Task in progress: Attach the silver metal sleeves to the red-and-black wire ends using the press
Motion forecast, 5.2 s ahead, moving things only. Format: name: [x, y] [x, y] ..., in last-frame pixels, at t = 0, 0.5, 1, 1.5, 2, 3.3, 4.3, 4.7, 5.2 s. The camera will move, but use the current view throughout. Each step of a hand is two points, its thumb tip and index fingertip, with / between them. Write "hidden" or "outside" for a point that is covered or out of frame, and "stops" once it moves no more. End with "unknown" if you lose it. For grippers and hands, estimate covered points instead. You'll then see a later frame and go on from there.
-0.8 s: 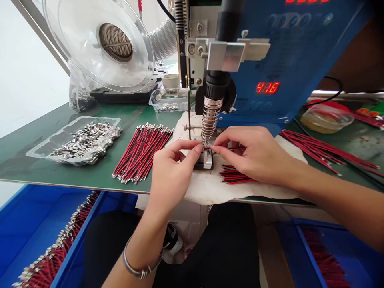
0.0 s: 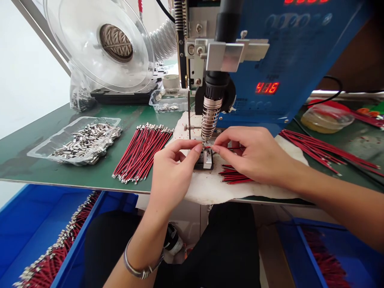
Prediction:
left hand: [203, 146]/[202, 148] [204, 146]/[202, 147] [203, 145]/[200, 146] [203, 145]/[200, 146] [203, 145]/[201, 145] [203, 145]/[200, 148] [202, 147]/[201, 151] [202, 146]/[200, 150] [189, 138]/[193, 157]

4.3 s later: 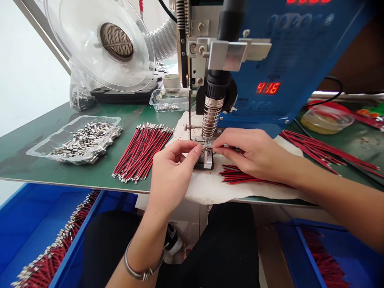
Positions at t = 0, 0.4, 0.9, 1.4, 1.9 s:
left hand: [203, 147]/[201, 151] [202, 146]/[201, 149] [189, 137]/[194, 156] [190, 139]/[193, 159] [191, 140]/[193, 161]

